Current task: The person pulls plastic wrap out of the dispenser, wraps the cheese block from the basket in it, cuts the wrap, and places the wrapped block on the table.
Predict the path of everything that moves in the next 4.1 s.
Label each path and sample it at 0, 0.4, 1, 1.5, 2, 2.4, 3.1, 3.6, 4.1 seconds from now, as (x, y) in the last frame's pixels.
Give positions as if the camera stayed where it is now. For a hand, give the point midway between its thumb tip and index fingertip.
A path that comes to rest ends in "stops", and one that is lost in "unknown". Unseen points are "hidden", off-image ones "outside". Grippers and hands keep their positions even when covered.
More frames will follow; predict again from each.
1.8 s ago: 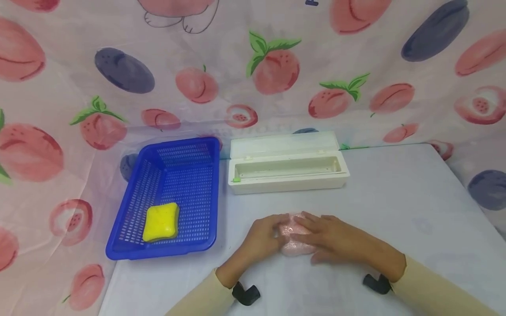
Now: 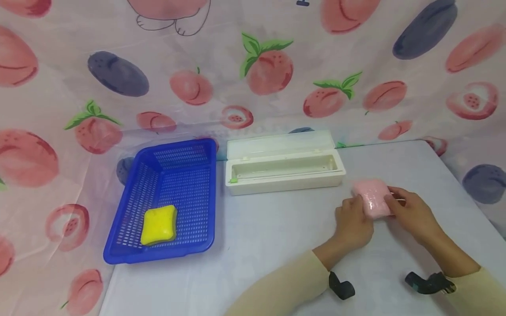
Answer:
clear plastic wrap sheet: hidden hidden hidden hidden (281, 175) (281, 172) (282, 164) stops
left hand: (366, 205) (370, 206) (364, 215) (286, 178) (262, 179) (261, 172) (250, 163) (253, 159) (253, 159)
right hand: (387, 192) (393, 193) (398, 191) (334, 168) (301, 175) (304, 173) (319, 159) stops

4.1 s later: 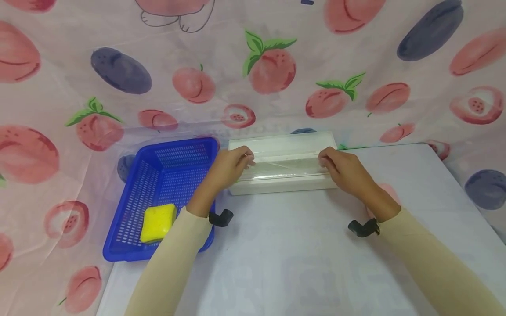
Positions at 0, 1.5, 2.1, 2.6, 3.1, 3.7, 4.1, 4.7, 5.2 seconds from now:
clear plastic wrap sheet: (286, 165) (285, 157) (287, 154) (289, 156) (288, 156) (292, 160) (291, 167) (295, 222) (292, 230)
left hand: (253, 159) (247, 143) (249, 144) (249, 146) (242, 145) (248, 151) (242, 165) (256, 256) (266, 288)
right hand: (321, 161) (327, 153) (333, 148) (337, 150) (343, 151) (347, 156) (356, 168) (353, 242) (334, 274)

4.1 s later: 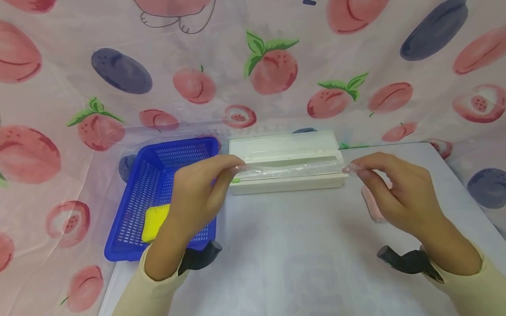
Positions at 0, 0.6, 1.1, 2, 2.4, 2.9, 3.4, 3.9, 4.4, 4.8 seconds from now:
clear plastic wrap sheet: (293, 169) (296, 223) (293, 231) (296, 238) (297, 239) (297, 240) (297, 240) (293, 241) stops
left hand: (243, 168) (257, 258) (267, 288) (272, 258) (270, 262) (270, 263) (269, 263) (250, 254) (172, 195) (172, 207)
right hand: (357, 172) (353, 244) (334, 274) (322, 241) (333, 243) (332, 242) unknown

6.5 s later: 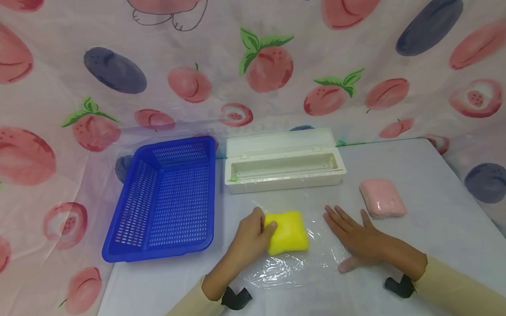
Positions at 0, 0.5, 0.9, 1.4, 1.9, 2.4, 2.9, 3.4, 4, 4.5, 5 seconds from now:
clear plastic wrap sheet: (291, 240) (291, 240) (291, 240) (294, 239) (295, 237) (295, 236) (294, 229) (290, 220) stops
left hand: (270, 225) (282, 227) (287, 226) (289, 231) (278, 258) (257, 284) (258, 264) (252, 232) (289, 246) (289, 246) (286, 237)
right hand: (329, 241) (330, 241) (330, 241) (332, 240) (341, 262) (338, 274) (337, 260) (332, 232) (306, 239) (303, 245) (301, 239)

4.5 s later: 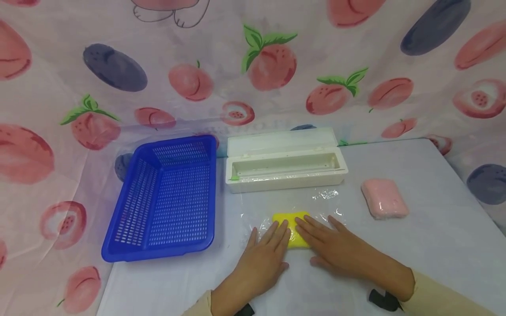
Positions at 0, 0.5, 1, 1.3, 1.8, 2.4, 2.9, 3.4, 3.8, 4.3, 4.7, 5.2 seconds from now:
yellow cheese block: (293, 230) (293, 231) (295, 239) (295, 242) (298, 240) (292, 209) (291, 202) stops
clear plastic wrap sheet: (293, 219) (292, 220) (294, 227) (294, 229) (296, 227) (292, 206) (291, 202) stops
small green cutter slider: (235, 178) (235, 178) (235, 178) (235, 178) (235, 178) (235, 178) (235, 178) (235, 178) (235, 178) (233, 178) (238, 178) (284, 173)
left hand: (290, 246) (287, 237) (289, 243) (289, 244) (291, 238) (280, 202) (285, 201) (268, 193) (235, 181) stops
right hand: (304, 245) (303, 239) (304, 246) (304, 248) (304, 242) (300, 203) (296, 197) (293, 194) (257, 176) (240, 176) (245, 172) (292, 169)

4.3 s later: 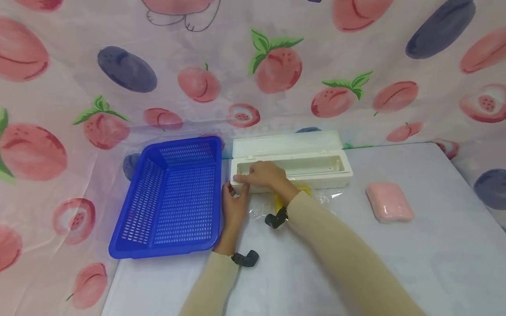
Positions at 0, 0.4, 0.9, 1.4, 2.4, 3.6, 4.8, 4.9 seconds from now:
yellow cheese block: (293, 202) (293, 202) (293, 202) (293, 202) (294, 201) (294, 228) (293, 223) (292, 223)
clear plastic wrap sheet: (293, 204) (293, 204) (293, 204) (293, 204) (294, 201) (294, 227) (293, 220) (292, 221)
small green cutter slider: (238, 179) (243, 179) (289, 176) (346, 171) stops
left hand: (242, 181) (241, 182) (241, 182) (240, 182) (285, 195) (282, 226) (291, 241) (290, 236)
right hand: (245, 178) (250, 174) (296, 172) (349, 168) (297, 192) (288, 213) (296, 235) (297, 233)

